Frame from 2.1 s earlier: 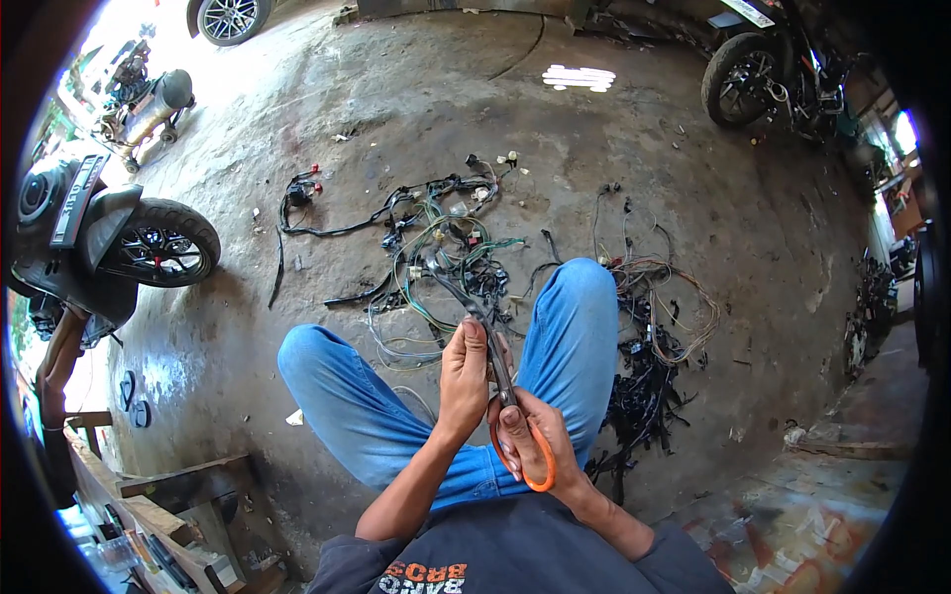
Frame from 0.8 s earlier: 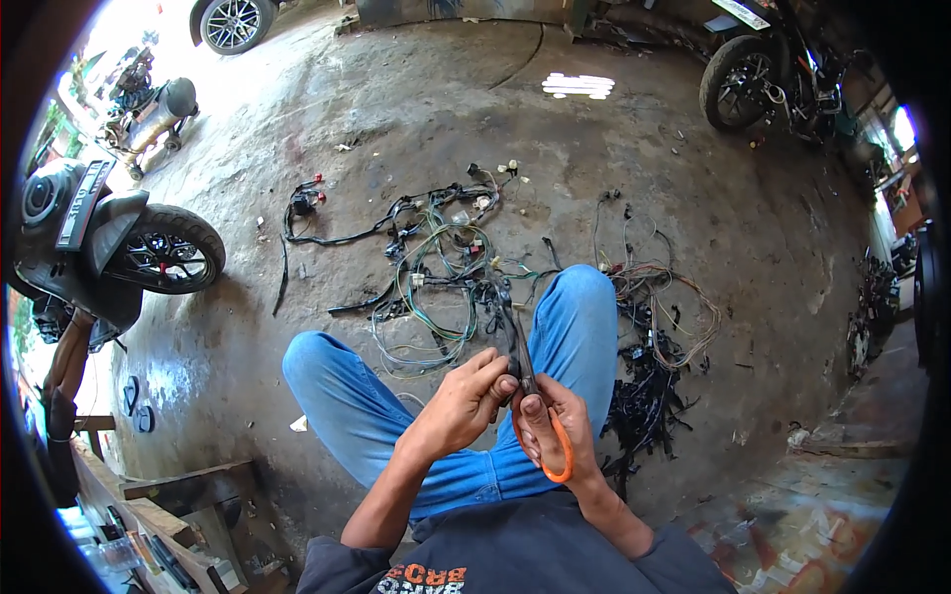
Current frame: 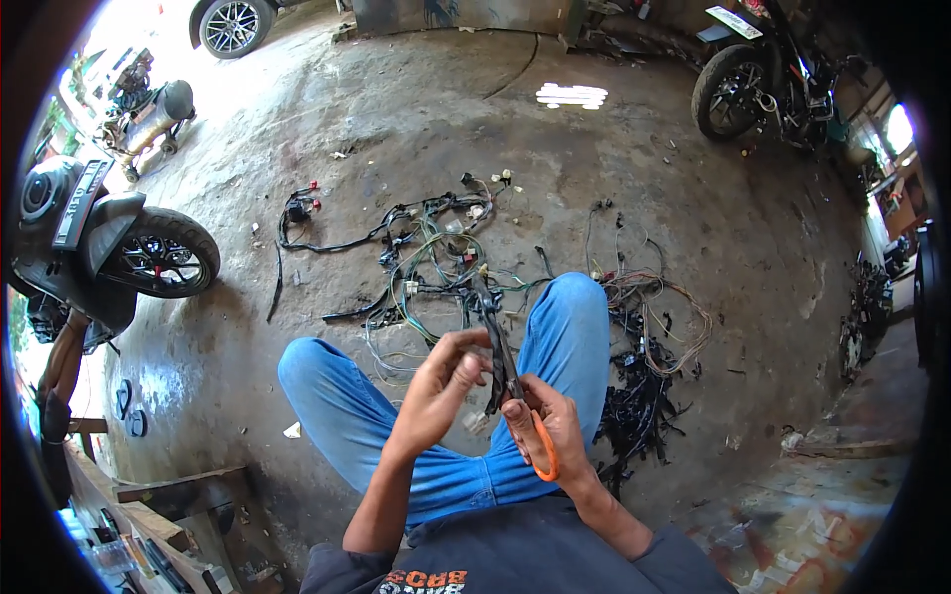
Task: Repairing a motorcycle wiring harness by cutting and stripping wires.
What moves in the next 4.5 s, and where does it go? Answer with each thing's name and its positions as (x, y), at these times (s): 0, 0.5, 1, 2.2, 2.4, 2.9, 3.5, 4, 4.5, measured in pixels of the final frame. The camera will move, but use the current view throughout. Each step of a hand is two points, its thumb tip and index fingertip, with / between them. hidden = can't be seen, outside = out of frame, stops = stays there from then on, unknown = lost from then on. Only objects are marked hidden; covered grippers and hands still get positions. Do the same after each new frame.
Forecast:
orange-handled scissors: (519, 401) (502, 397) (497, 408) (504, 408) (505, 410) (510, 405) (523, 406) (515, 406) (513, 421)
black wiring harness with multicolored wires: (458, 291) (447, 273) (448, 273) (447, 281) (445, 282) (438, 280) (427, 287) (447, 299) (450, 294)
left hand: (477, 357)/(487, 345) (458, 318)/(480, 321) (458, 325)/(473, 329) (476, 338)/(486, 346) (477, 338)/(482, 344) (485, 339)/(488, 343) (510, 344)/(511, 346) (500, 352)/(501, 358) (480, 358)/(506, 358)
right hand: (500, 408)/(501, 407) (477, 412)/(499, 395) (478, 414)/(491, 406) (495, 405)/(501, 434) (499, 404)/(502, 439) (505, 401)/(501, 435) (536, 389)/(520, 433) (527, 396)/(513, 441) (526, 415)/(513, 461)

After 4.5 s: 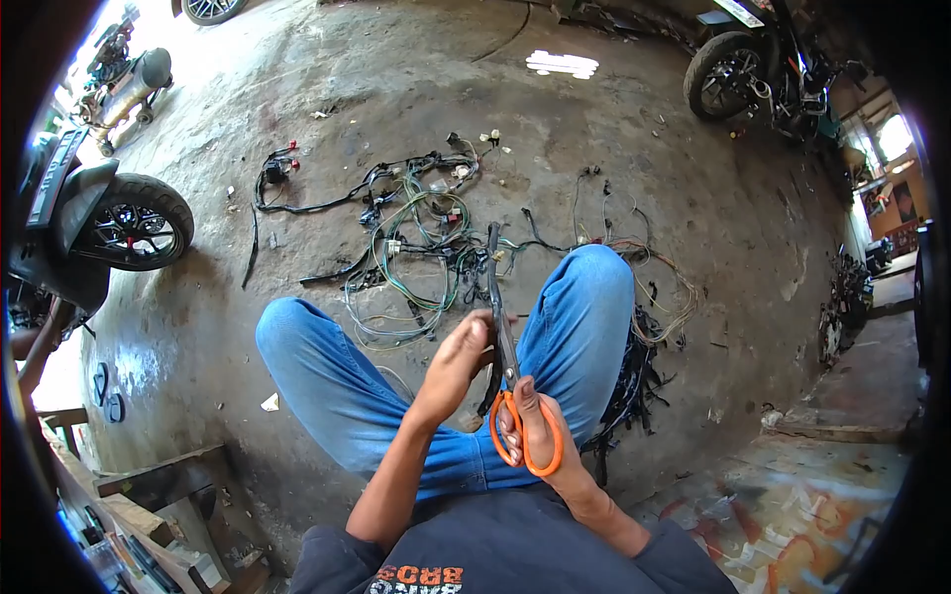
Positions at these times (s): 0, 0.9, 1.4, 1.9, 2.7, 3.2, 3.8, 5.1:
orange-handled scissors: (513, 386) (487, 386) (498, 378) (509, 366) (508, 361) (502, 370) (510, 372) (586, 347)
black wiring harness with multicolored wires: (443, 249) (425, 237) (429, 237) (432, 237) (435, 239) (431, 240) (432, 238) (444, 236)
left hand: (475, 318)/(501, 319) (440, 289)/(468, 299) (457, 293)/(481, 306) (476, 307)/(488, 310) (483, 331)/(491, 322) (473, 300)/(485, 304) (472, 297)/(498, 298) (465, 300)/(490, 308)
right hand: (528, 379)/(512, 429) (504, 393)/(489, 432) (497, 382)/(488, 411) (517, 364)/(508, 406) (526, 353)/(512, 403) (512, 372)/(506, 413) (545, 354)/(508, 415) (595, 355)/(557, 367)

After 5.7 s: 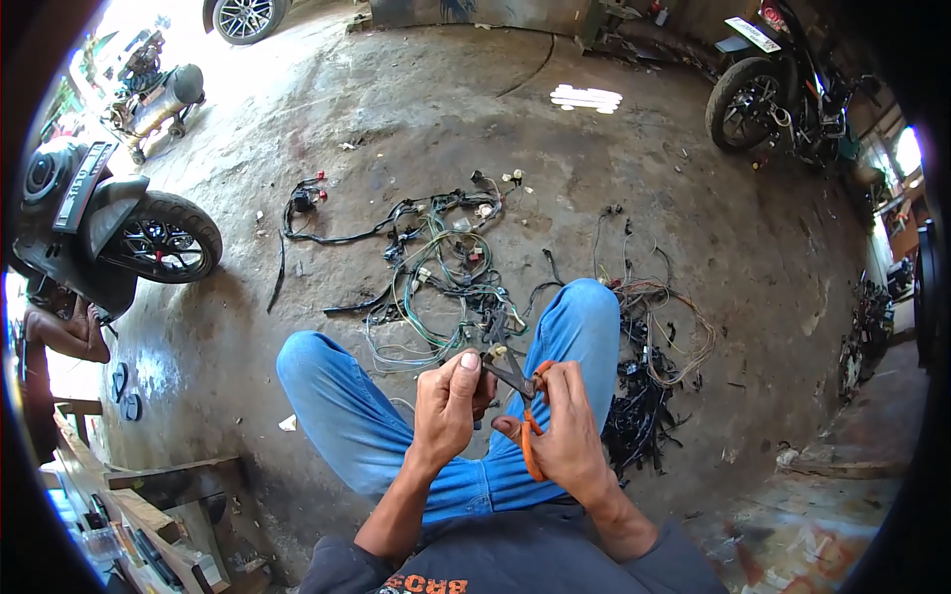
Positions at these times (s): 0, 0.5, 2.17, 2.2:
left hand: (468, 353)/(486, 391) (481, 353)/(478, 391) (478, 353)/(469, 380) (481, 354)/(472, 371)
right hand: (494, 423)/(539, 383) (496, 404)/(541, 353) (510, 423)/(530, 428) (510, 422)/(530, 424)

